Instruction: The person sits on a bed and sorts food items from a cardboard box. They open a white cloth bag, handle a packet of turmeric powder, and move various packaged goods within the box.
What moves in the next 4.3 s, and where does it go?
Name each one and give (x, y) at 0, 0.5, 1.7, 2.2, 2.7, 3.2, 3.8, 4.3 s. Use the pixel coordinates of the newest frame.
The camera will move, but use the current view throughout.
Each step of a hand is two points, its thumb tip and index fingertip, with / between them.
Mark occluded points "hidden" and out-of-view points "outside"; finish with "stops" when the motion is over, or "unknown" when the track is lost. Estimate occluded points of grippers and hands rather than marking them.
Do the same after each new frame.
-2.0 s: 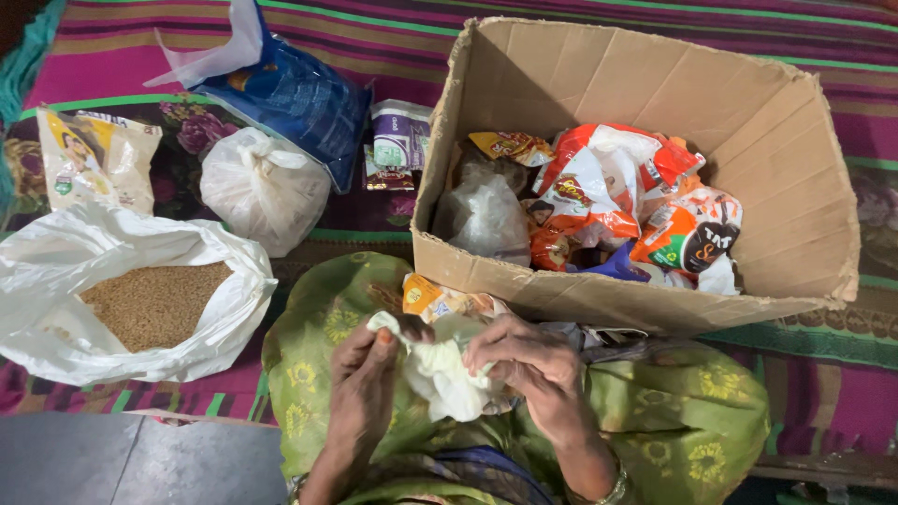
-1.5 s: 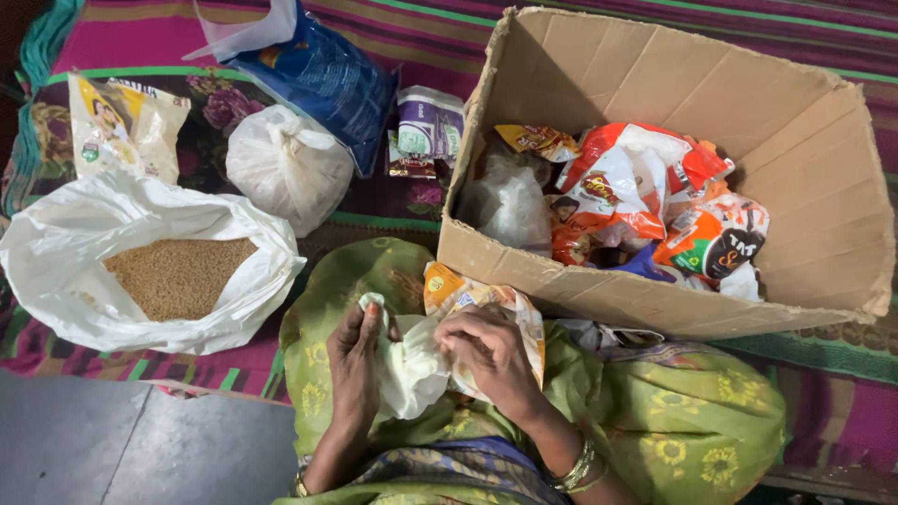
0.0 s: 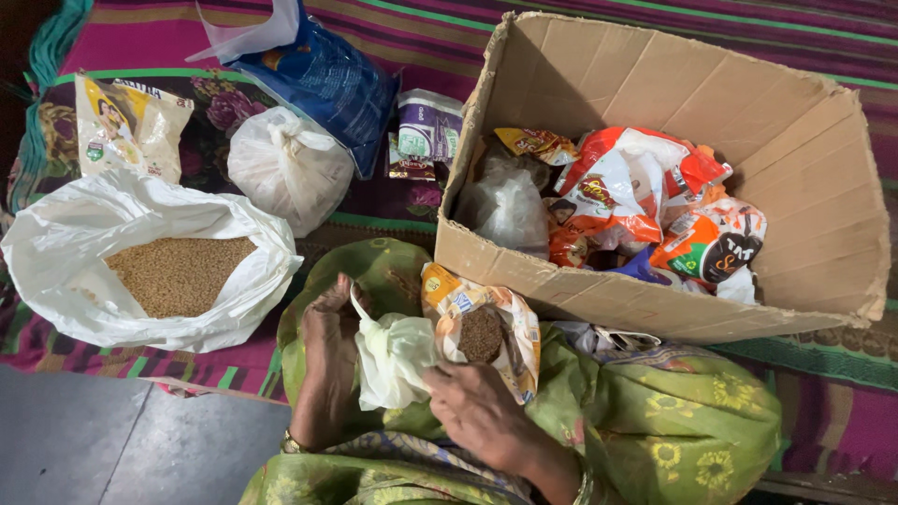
small white bag: (393, 361) (404, 378) (405, 377) (425, 370) (424, 378) (420, 380) (436, 375) (421, 370)
left hand: (341, 276)/(351, 293) (381, 296)/(392, 305) (403, 333)/(400, 328) (397, 362)/(416, 340) (419, 344)/(440, 325) (413, 341)/(424, 327) (413, 371)/(429, 353) (417, 348)/(412, 316)
right hand: (434, 398)/(426, 380) (434, 381)/(421, 385) (438, 353)/(426, 358) (428, 357)/(429, 334) (438, 353)/(430, 346) (440, 353)/(443, 343) (451, 346)/(458, 343) (441, 349)/(452, 346)

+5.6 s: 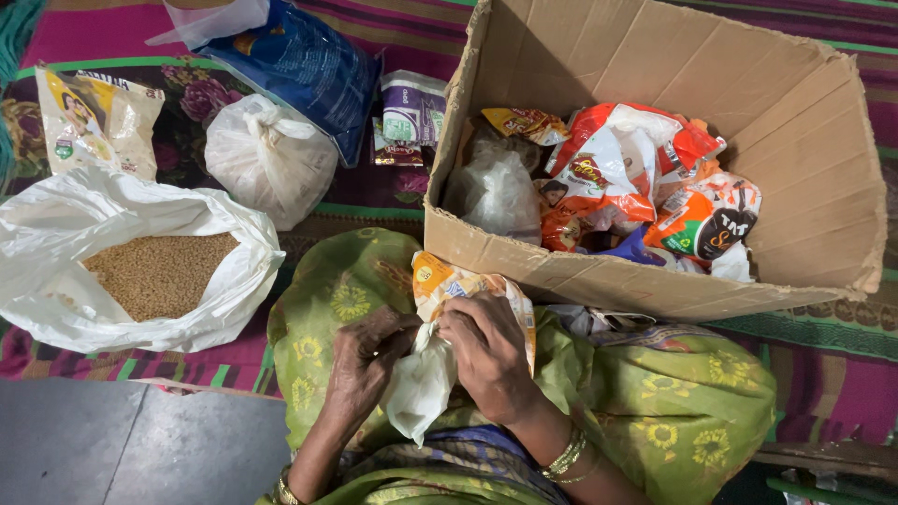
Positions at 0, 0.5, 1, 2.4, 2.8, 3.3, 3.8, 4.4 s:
left hand: (412, 335)/(418, 319) (395, 332)/(409, 323) (384, 311)/(387, 304) (424, 323)/(413, 320) (422, 331)/(420, 319) (416, 324)/(420, 320) (399, 318)/(400, 322) (398, 313)/(401, 318)
right hand: (445, 333)/(445, 315) (461, 341)/(454, 341) (445, 342)/(444, 345) (430, 368)/(450, 353) (441, 372)/(448, 355) (454, 373)/(448, 363) (435, 394)/(433, 375) (450, 370)/(446, 349)

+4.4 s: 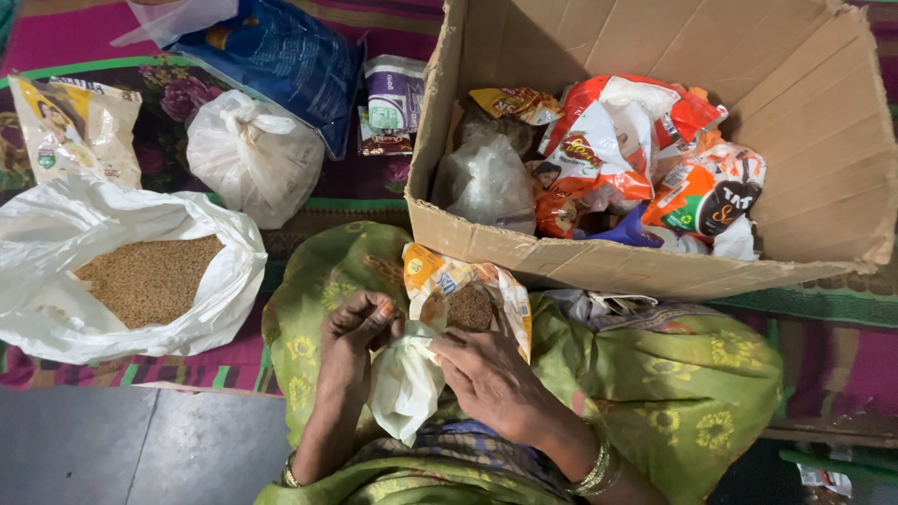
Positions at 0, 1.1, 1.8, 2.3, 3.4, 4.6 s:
small white bag: (404, 384) (406, 385) (418, 395) (361, 259) (365, 189) (365, 189)
open orange and white packet of brown spice: (469, 302) (469, 302) (469, 302) (496, 307) (503, 306) (493, 321)
cardboard box: (645, 140) (645, 140) (645, 140) (645, 140) (614, 137) (612, 139)
left hand: (389, 307)/(392, 312) (410, 327)/(405, 318) (422, 353)/(421, 322) (349, 235)/(335, 218) (498, 222)/(486, 230) (492, 237)/(482, 236)
right hand: (441, 363)/(436, 342) (440, 354)/(434, 348) (437, 349)/(435, 340) (446, 341)/(443, 338) (507, 319)/(501, 301) (556, 286)/(558, 269)

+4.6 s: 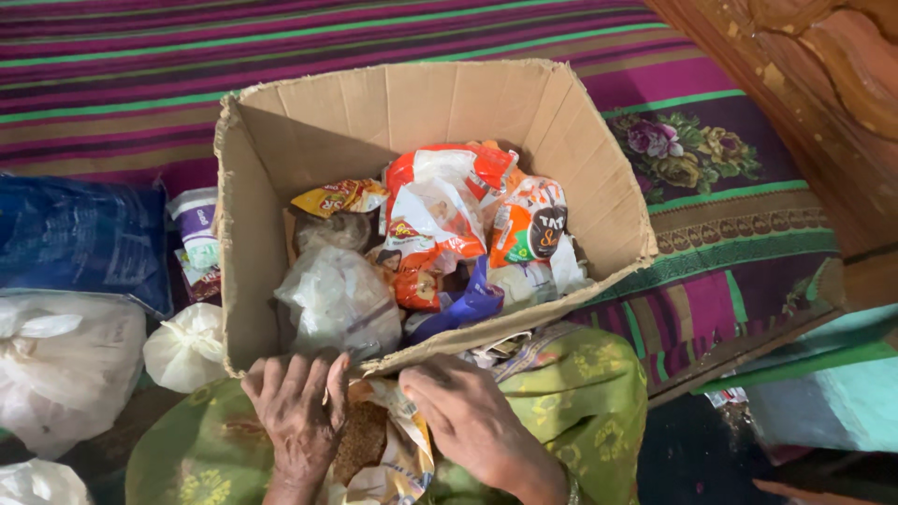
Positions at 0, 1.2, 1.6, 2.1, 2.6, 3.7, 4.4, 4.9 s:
cardboard box: (427, 216) (428, 224) (425, 226) (427, 220) (426, 220) (434, 237) (424, 226) (422, 224)
orange and white Golden packet: (438, 208) (438, 208) (434, 213) (424, 215) (425, 222) (425, 227) (437, 221) (437, 221)
right hand: (409, 398)/(404, 382) (480, 215)/(482, 216) (418, 243)/(422, 225) (349, 278)/(337, 273) (441, 146)/(431, 144) (441, 219)/(456, 216) (507, 167)/(501, 161) (492, 162)/(482, 155)

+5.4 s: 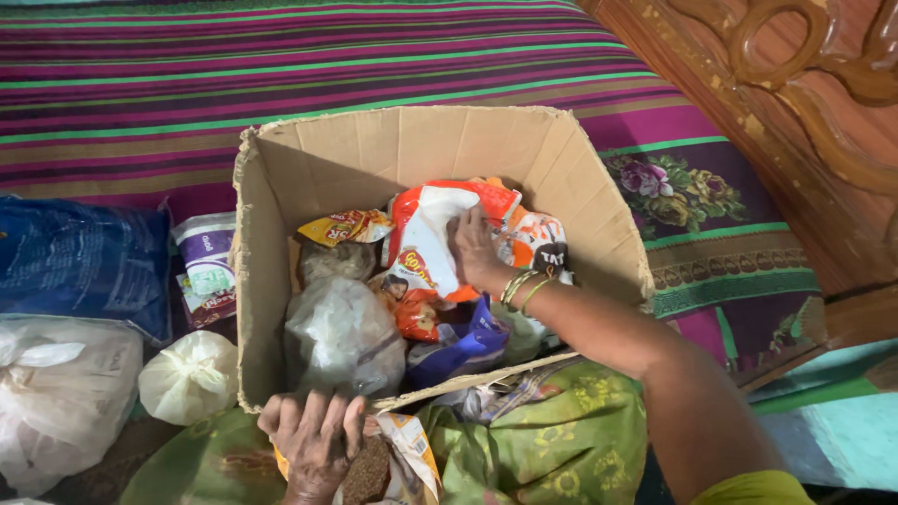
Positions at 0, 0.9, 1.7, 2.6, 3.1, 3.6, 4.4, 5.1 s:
yellow and red turmeric packet: hidden hidden (456, 238) (461, 226) (463, 222) (468, 218) (532, 431) outside
cardboard box: (432, 255) (428, 256) (428, 260) (431, 254) (440, 265) (446, 273) (431, 272) (444, 246)
orange and white Golden packet: (438, 245) (434, 251) (421, 249) (424, 245) (420, 260) stops
left hand: (355, 395)/(344, 402) (350, 398)/(340, 399) (356, 399)/(347, 397) (357, 395)/(346, 393) (361, 396)/(348, 392) (361, 396)/(347, 387) (357, 461)/(337, 412) outside
right hand: (464, 261)/(458, 223) (432, 228)/(435, 226) (427, 210)/(416, 213) (448, 224)/(460, 220) (477, 207)/(469, 198) (490, 202)/(490, 192) (595, 360)/(579, 345) outside

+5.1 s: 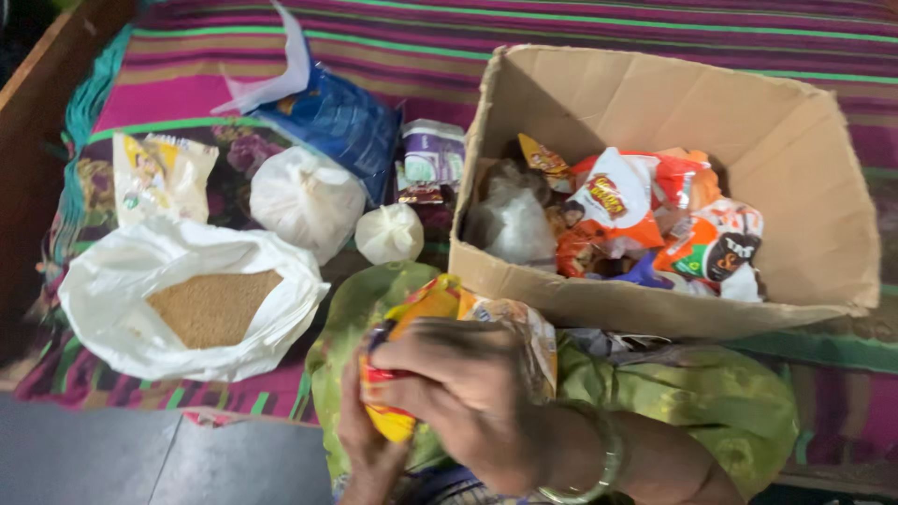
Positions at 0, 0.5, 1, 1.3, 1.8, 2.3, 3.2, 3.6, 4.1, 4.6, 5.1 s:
yellow and red turmeric packet: (400, 351) (362, 356) (366, 329) (379, 317) (375, 341) (383, 345) (418, 176) (431, 213) stops
open orange and white packet of brown spice: (516, 337) (478, 354) (482, 331) (482, 331) (482, 331) (482, 331) (498, 333) (507, 339) (487, 360) stops
cardboard box: (659, 196) (659, 196) (659, 196) (659, 196) (659, 196) (659, 196) (659, 196) (659, 196) (630, 196) stops
left hand: (423, 390)/(362, 346) (381, 396)/(355, 357) (384, 381)/(363, 338) (380, 364)/(374, 335) (370, 353)/(355, 324) (365, 346)/(357, 324) (400, 171)/(396, 163) (427, 168)/(429, 150) (474, 207)/(482, 188) (458, 203)/(461, 197) (453, 208)/(455, 200)
right hand: (375, 382)/(381, 362) (427, 305)/(417, 285) (397, 304)/(387, 277) (402, 297)/(408, 279) (393, 376)/(387, 350) (407, 367)/(398, 333) (487, 369)/(472, 361) (493, 370)/(480, 363) (627, 302)/(610, 296) (589, 170)/(589, 167) (552, 199)/(550, 166)

